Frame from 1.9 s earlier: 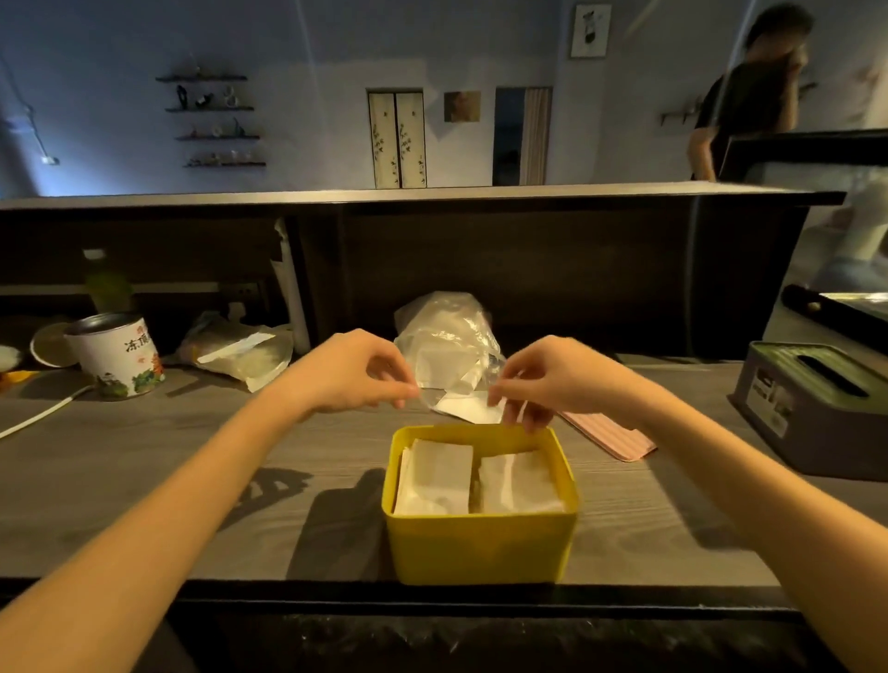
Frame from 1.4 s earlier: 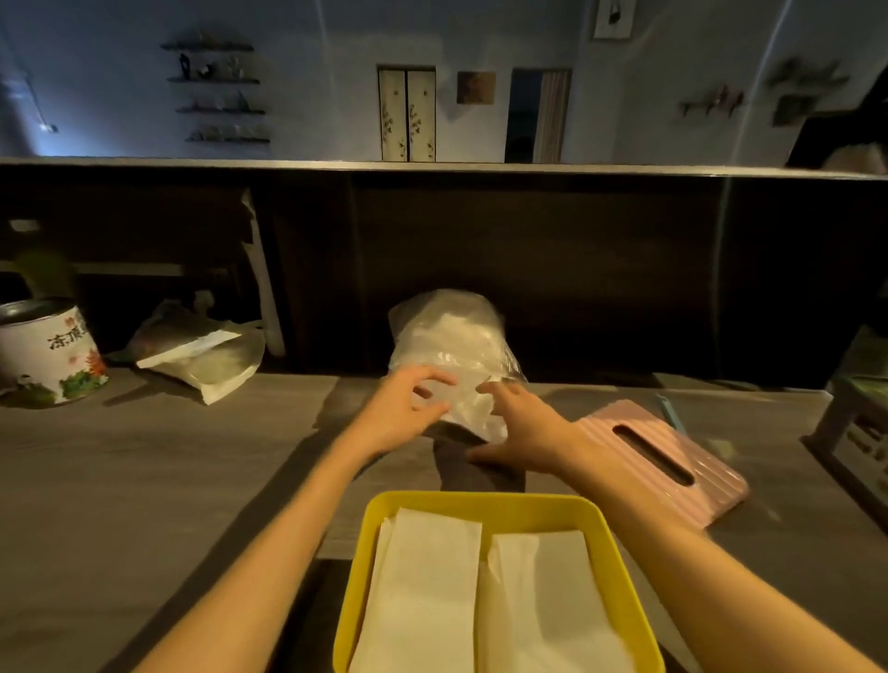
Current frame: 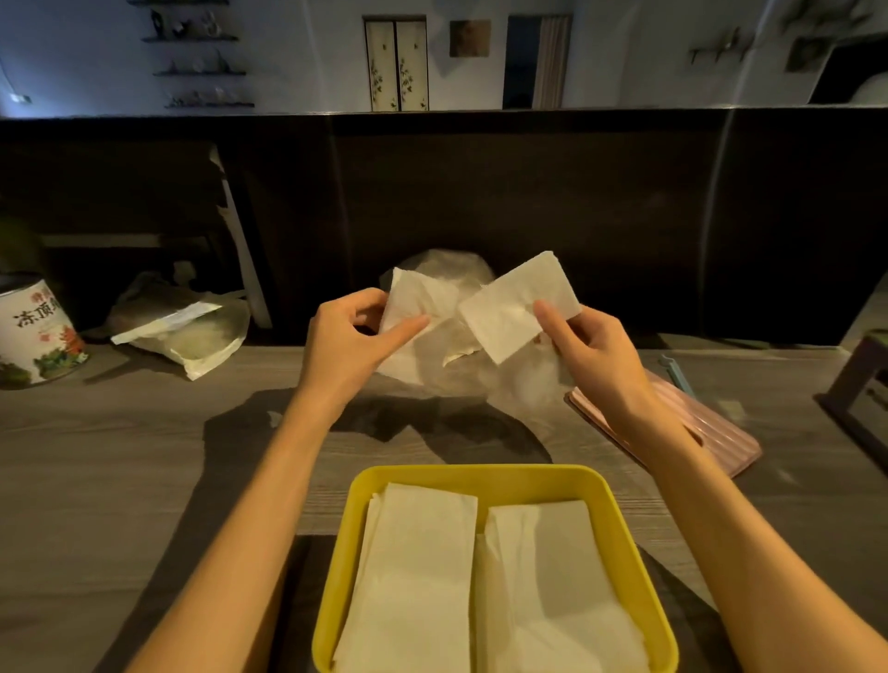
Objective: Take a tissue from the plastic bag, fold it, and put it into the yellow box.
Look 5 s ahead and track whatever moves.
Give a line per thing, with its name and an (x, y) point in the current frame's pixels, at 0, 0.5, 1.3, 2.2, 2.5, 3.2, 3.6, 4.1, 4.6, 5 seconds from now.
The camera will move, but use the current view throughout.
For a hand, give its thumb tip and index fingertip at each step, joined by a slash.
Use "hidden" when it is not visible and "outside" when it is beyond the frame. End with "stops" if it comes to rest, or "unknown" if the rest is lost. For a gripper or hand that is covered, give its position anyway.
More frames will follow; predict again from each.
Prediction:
small bunch of white tissues: (479, 316) (488, 320) (457, 379) (479, 398) (477, 399) (462, 386) (465, 394) (462, 393) (466, 389) (472, 369)
left hand: (424, 317)/(410, 305) (445, 338)/(455, 326) (456, 343)/(475, 341) (457, 329)/(516, 346) (475, 330)/(528, 368) (433, 327)/(450, 362) (422, 320)/(451, 361) (420, 321)/(450, 363) (471, 403)/(461, 372) (463, 376)/(462, 366)
right hand: (537, 305)/(528, 334) (547, 293)/(528, 299) (522, 324)/(510, 328) (486, 343)/(487, 344) (483, 364)/(487, 339) (466, 398)/(486, 342) (473, 399)/(475, 365) (467, 390)/(475, 333) (492, 398)/(488, 352) (502, 365)/(502, 351)

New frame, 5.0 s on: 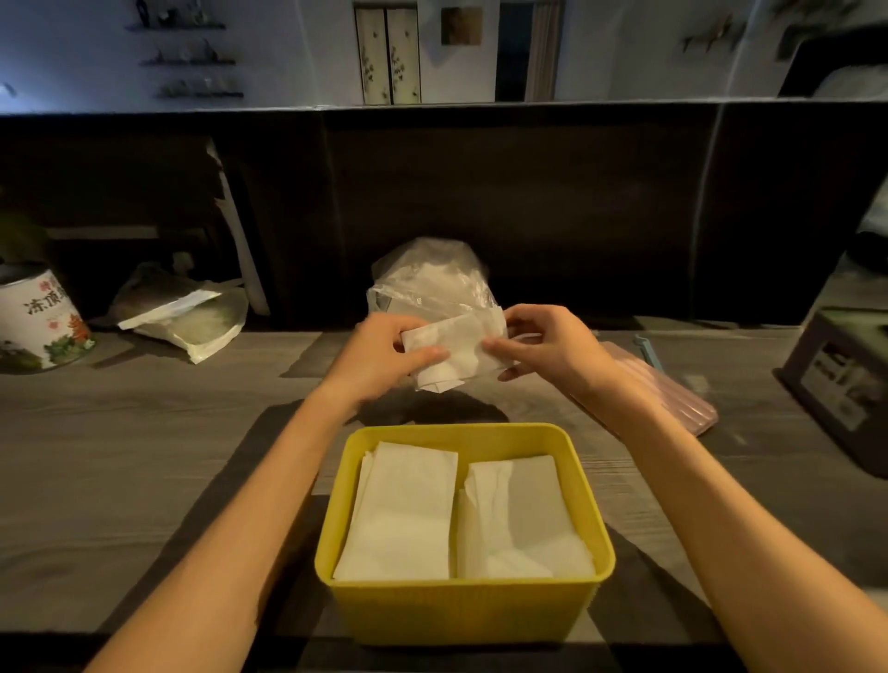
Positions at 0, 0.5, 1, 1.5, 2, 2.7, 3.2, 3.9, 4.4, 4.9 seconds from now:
small bunch of white tissues: (457, 347) (509, 421) (536, 494) (512, 513) (522, 514) stops
small bunch of white tissues: hidden hidden hidden hidden hidden hidden (422, 301) (452, 354) (443, 376) (441, 376)
left hand: (447, 352)/(446, 343) (490, 425)/(473, 386) (519, 528)/(488, 474) (423, 470)/(465, 479) (444, 447)/(455, 439) (409, 301)/(386, 237) (405, 319)/(394, 254) (441, 374)/(430, 346) (442, 386)/(432, 351) (447, 358)/(430, 347)
right hand: (483, 343)/(484, 330) (518, 359)/(518, 349) (525, 441)/(520, 390) (501, 487)/(484, 457) (477, 436)/(471, 426) (452, 316)/(461, 258) (416, 324)/(426, 303) (462, 361)/(470, 331) (453, 385)/(453, 348) (437, 392)/(457, 326)

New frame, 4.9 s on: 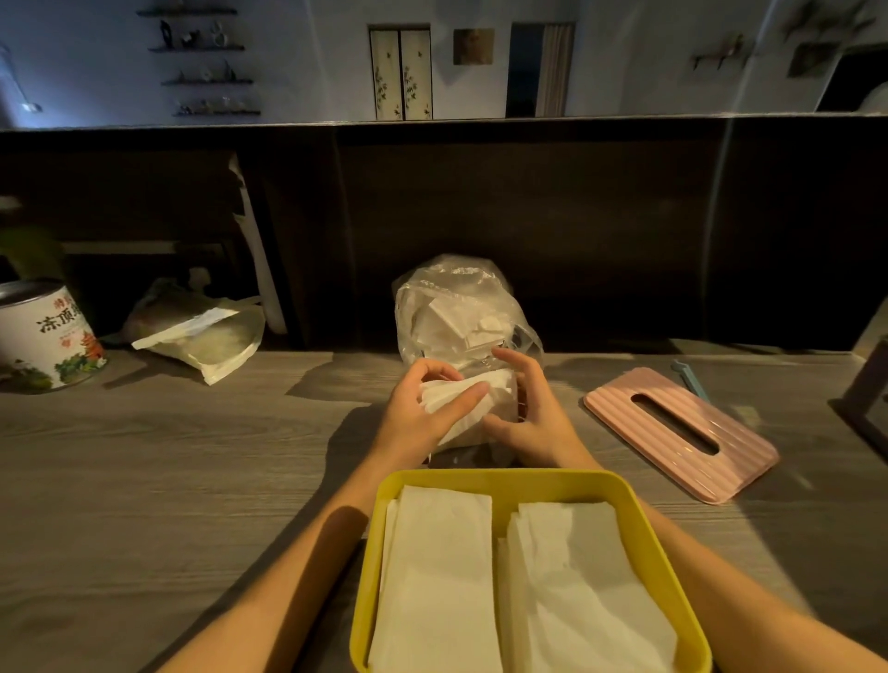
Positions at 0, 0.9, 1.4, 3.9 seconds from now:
left hand: (480, 387)/(460, 373) (458, 414)/(445, 375) (466, 392)/(455, 373) (465, 358)/(509, 395)
right hand: (468, 422)/(487, 351) (489, 410)/(484, 378) (481, 416)/(489, 363) (501, 365)/(500, 359)

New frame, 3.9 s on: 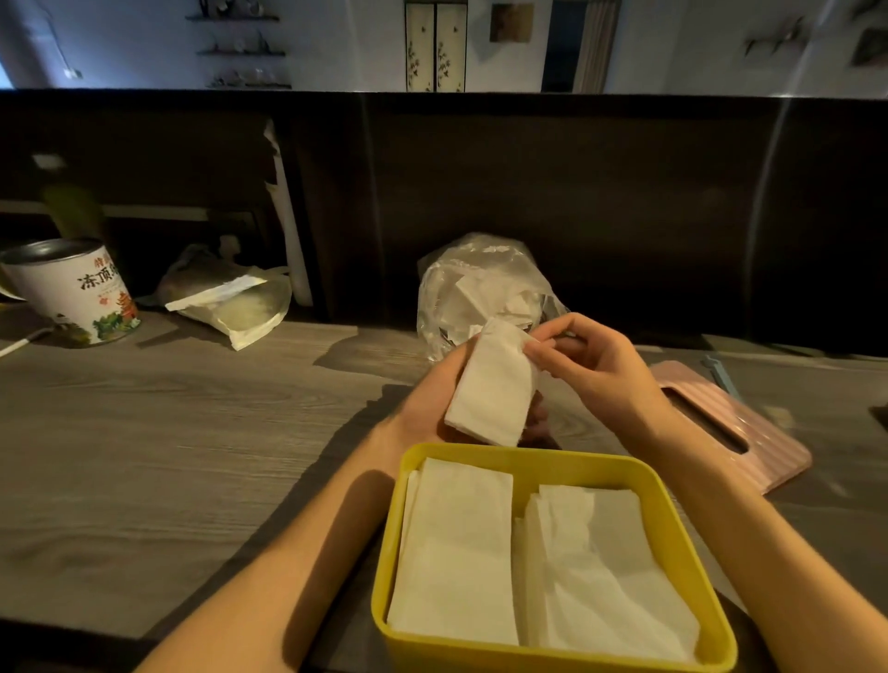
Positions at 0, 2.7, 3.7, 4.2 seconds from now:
small bunch of white tissues: (495, 384) (508, 376) (512, 353) (572, 468)
left hand: (492, 337)/(534, 377) (519, 385)/(509, 362) (496, 356)/(495, 329) (585, 526)/(548, 464)
right hand: (529, 346)/(528, 340) (533, 363)/(527, 345) (561, 366)/(546, 345) (608, 432)/(612, 420)

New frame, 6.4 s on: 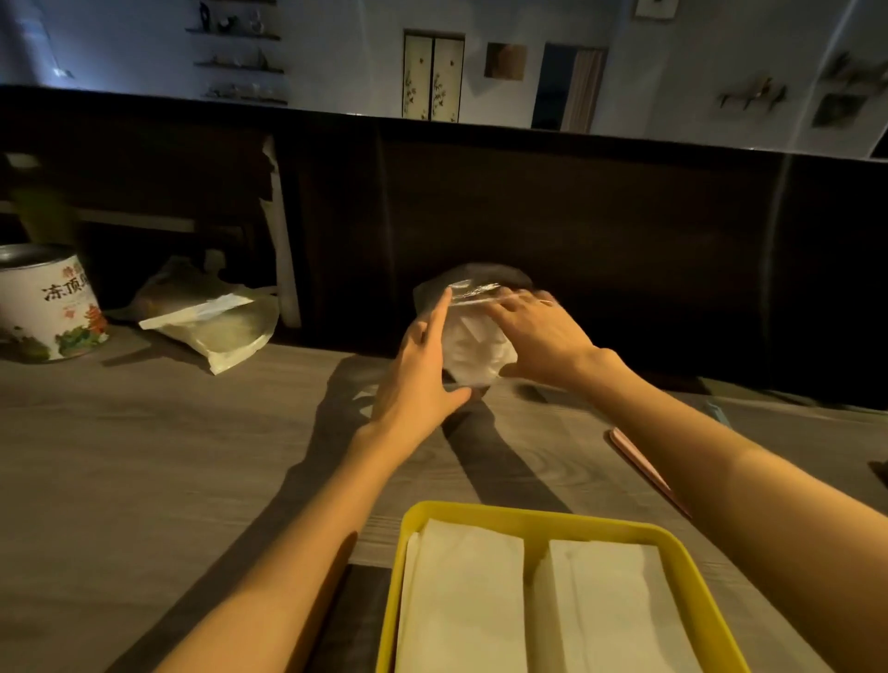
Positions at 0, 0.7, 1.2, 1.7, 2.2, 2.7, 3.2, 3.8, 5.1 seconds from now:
clear plastic bag of tissues: (475, 326) (473, 327) (483, 327) (487, 327) (486, 333) stops
loose bunch of white tissues: hidden hidden (505, 359) (499, 353) (525, 363) (567, 387) (548, 412) (538, 393) (527, 421)
left hand: (475, 386)/(445, 285) (484, 383)/(445, 306) (460, 386)/(460, 323) (445, 381)/(448, 320) (441, 371)/(453, 339) (470, 314)/(536, 357) (561, 443)/(549, 411) (510, 359)/(525, 372) (502, 348)/(549, 392)
right hand: (495, 365)/(471, 297) (512, 365)/(493, 318) (510, 395)/(524, 331) (518, 364)/(511, 323) (523, 390)/(523, 370) (585, 365)/(563, 351) (549, 370)/(547, 357) (572, 361)/(566, 361) (545, 402)/(544, 387)

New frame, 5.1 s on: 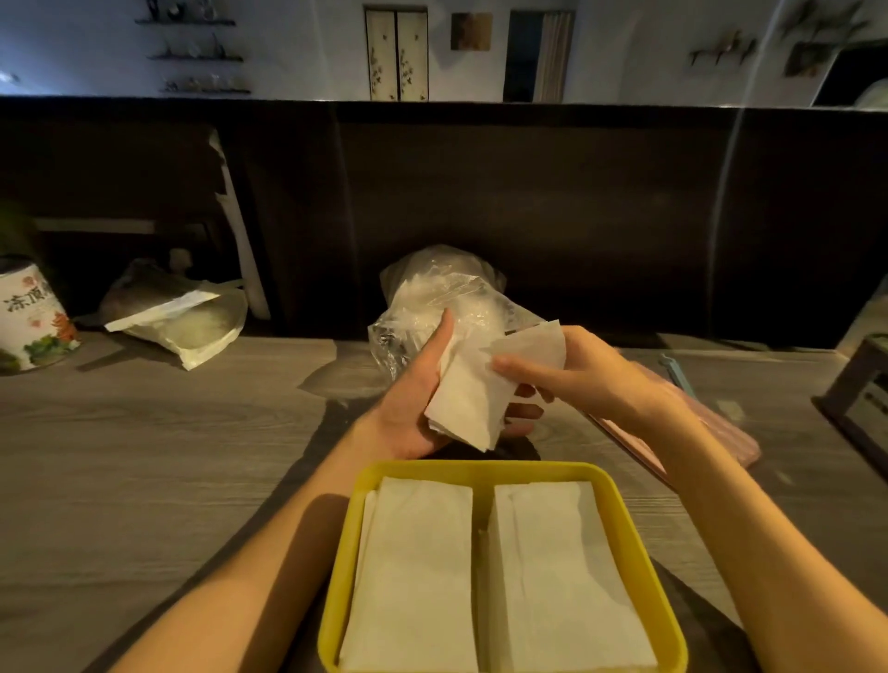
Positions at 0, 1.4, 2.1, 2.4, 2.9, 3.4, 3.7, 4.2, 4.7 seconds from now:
loose bunch of white tissues: (483, 384) (486, 386) (494, 348) (509, 400) (500, 392) (494, 390) (488, 394) (497, 372) (481, 399)
left hand: (454, 318)/(504, 356) (509, 401)/(516, 375) (492, 373)/(507, 376) (510, 353)/(519, 361) (495, 335)/(533, 366) (474, 328)/(501, 351) (512, 368)/(518, 373) (502, 358)/(521, 383) (467, 323)/(525, 371)
right hand: (496, 364)/(497, 351) (496, 336)/(491, 310) (558, 279)/(540, 269) (530, 329)/(502, 340) (507, 336)/(507, 314) (508, 330)/(496, 330) (511, 324)/(505, 313) (574, 282)/(564, 275) (499, 341)/(496, 333)

